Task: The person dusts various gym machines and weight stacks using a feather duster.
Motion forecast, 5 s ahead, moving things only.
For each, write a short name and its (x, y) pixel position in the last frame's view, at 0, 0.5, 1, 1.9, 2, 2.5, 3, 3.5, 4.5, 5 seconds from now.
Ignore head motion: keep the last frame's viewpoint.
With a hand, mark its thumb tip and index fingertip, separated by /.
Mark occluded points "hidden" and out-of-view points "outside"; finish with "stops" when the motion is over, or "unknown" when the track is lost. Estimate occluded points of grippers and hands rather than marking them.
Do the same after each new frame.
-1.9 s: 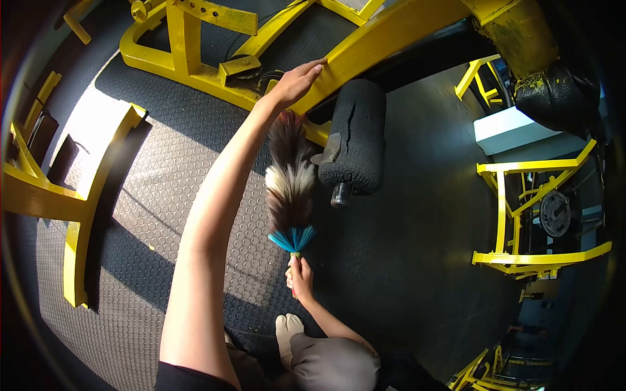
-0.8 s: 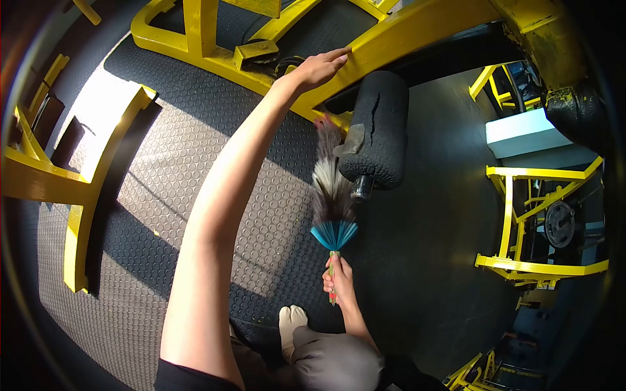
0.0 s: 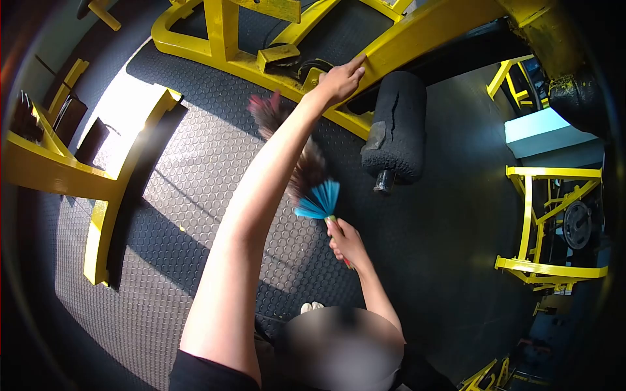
feather duster: (305, 168) (317, 168) (301, 140) (232, 93) (242, 79) (232, 91) (230, 83) (260, 40) (299, 70) outside
left hand: (364, 69)/(363, 54) (376, 69)/(372, 53) (376, 77)/(370, 52) (183, 8)/outside outside (159, 4)/outside (163, 6)/outside (166, 4)/outside (179, 2)/outside (175, 5)/outside
right hand: (330, 220)/(332, 234) (342, 211)/(345, 227) (324, 186)/(328, 204) (270, 129)/(281, 138) (275, 121)/(288, 125) (269, 126)/(286, 133) (264, 123)/(281, 126) (327, 98)/(338, 120) (362, 174)/(366, 186) outside

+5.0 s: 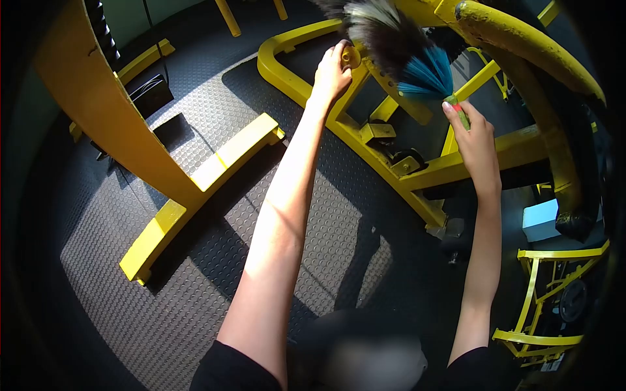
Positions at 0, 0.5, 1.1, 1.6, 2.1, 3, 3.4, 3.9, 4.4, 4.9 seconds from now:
feather duster: (399, 49) (417, 47) (458, 93) (448, 108) (376, 149) (336, 132) (338, 140) (386, 214) (435, 271) (440, 263)
right hand: (446, 105)/(454, 119) (444, 105)/(449, 115) (470, 159)/(467, 164) (456, 176)/(455, 185) (405, 199)/(410, 204) (358, 169)/(363, 172) (362, 173)/(367, 178) (409, 261)/(411, 266) (439, 300)/(437, 308) (443, 287)/(438, 295)

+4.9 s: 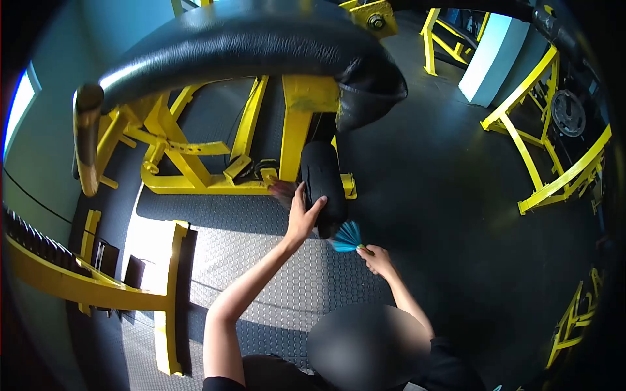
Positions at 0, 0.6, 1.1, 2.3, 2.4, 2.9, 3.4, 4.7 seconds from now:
feather duster: (337, 232) (520, 151) outside (495, 21) (513, 34) (492, 15) (550, 39) (537, 47)
left hand: (323, 198)/(303, 182) (318, 102)/(272, 88) outside outside outside outside outside outside
right hand: (358, 250)/(364, 257) (530, 268)/(515, 281) unknown

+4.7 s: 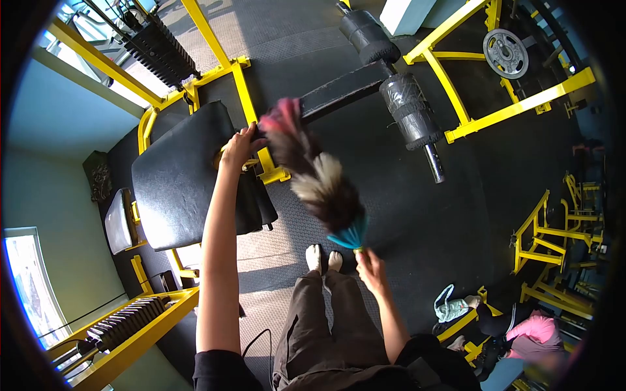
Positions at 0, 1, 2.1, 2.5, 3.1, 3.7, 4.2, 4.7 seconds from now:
feather duster: (326, 191) (352, 195) (447, 105) (474, 56) outside outside (249, 59) (258, 72)
left hand: (264, 140)/(252, 122) (261, 135)/(251, 121) (323, 93)/(294, 97) (364, 72)/(338, 90) (368, 70)/(360, 79) (355, 49)/(355, 77) (348, 65)/(345, 84) (346, 66)/(341, 85)
right hand: (359, 254)/(358, 257) (367, 260)/(365, 263) (509, 166)/(507, 172) (520, 85)/(515, 85) outside outside (266, 15)/(259, 20) (258, 26)/(252, 31)

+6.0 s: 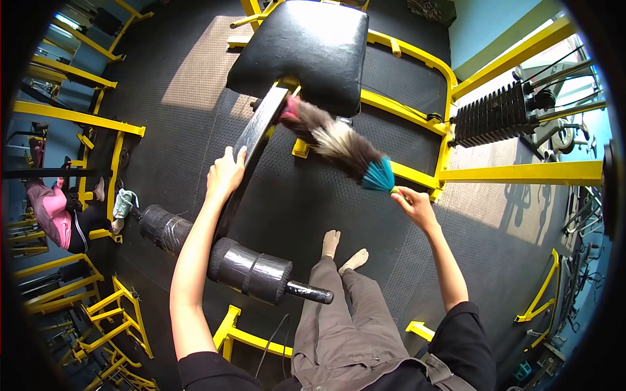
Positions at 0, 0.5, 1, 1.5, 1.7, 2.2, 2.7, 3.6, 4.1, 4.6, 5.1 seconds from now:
feather duster: (344, 149) (329, 180) (334, 200) (326, 231) (331, 217) (342, 211) (387, 103) outside outside outside outside
left hand: (244, 149)/(230, 150) (251, 152)/(236, 158) (245, 150)/(230, 149) (245, 148)/(232, 150) (244, 151)/(235, 158) (247, 143)/(232, 145) (237, 154)/(228, 158) outside outside outside outside
right hand: (394, 198)/(396, 189) (400, 207)/(399, 198) (400, 230)/(399, 220) (395, 255)/(394, 243) (397, 249)/(395, 238) (408, 221)/(401, 211) (451, 119)/(438, 118) outside outside outside outside

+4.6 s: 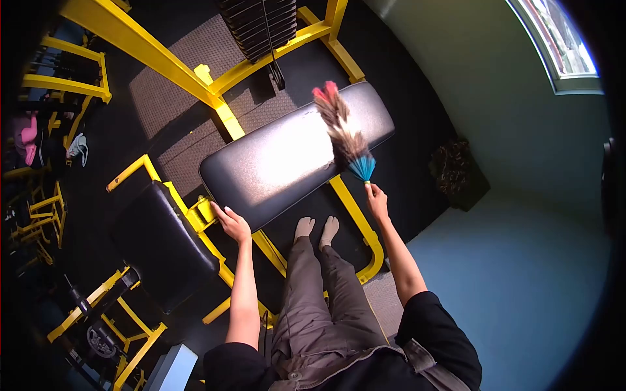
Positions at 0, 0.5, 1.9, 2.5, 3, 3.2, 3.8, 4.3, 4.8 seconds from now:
feather duster: (348, 142) (277, 218) hidden (298, 211) (286, 207) (345, 178) (333, 165) (292, 216) (278, 231)
right hand: (367, 184)/(368, 184) (333, 242)/(334, 233) unknown

